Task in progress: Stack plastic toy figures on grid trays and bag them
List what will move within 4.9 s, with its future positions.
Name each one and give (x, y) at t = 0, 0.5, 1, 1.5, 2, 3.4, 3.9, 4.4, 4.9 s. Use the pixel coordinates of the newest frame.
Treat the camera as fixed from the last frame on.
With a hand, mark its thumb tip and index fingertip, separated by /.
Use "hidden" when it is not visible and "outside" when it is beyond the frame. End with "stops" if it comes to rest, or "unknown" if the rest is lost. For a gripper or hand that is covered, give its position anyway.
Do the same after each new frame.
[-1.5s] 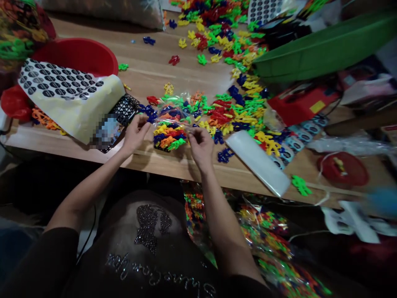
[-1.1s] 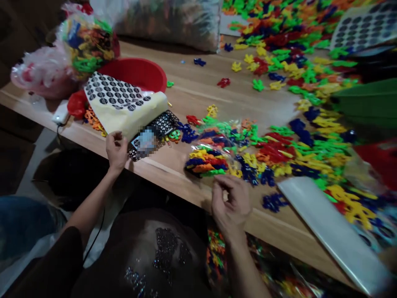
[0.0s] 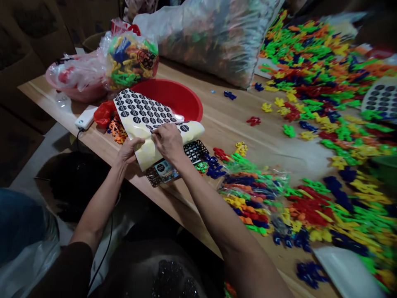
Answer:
yellow sheet of round black stickers: (151, 125) (150, 127) (157, 118) stops
round black sticker: (155, 131) (171, 122) (173, 180) (208, 214) (214, 248) (227, 211) (228, 211) (227, 210) (223, 207)
left hand: (146, 141)/(145, 131) (147, 139)/(142, 134) (175, 186)/(171, 186) (207, 223)/(203, 220) (202, 243)/(203, 246) (221, 205)/(222, 208) (224, 204)/(222, 208) (222, 203)/(221, 206) (227, 203)/(214, 191)
right hand: (153, 135)/(151, 136) (171, 118)/(171, 123) (176, 190)/(170, 187) (230, 231)/(227, 218) (228, 258)/(223, 260) (236, 218)/(231, 218) (235, 214)/(234, 219) (234, 211)/(238, 218) (227, 207)/(229, 211)

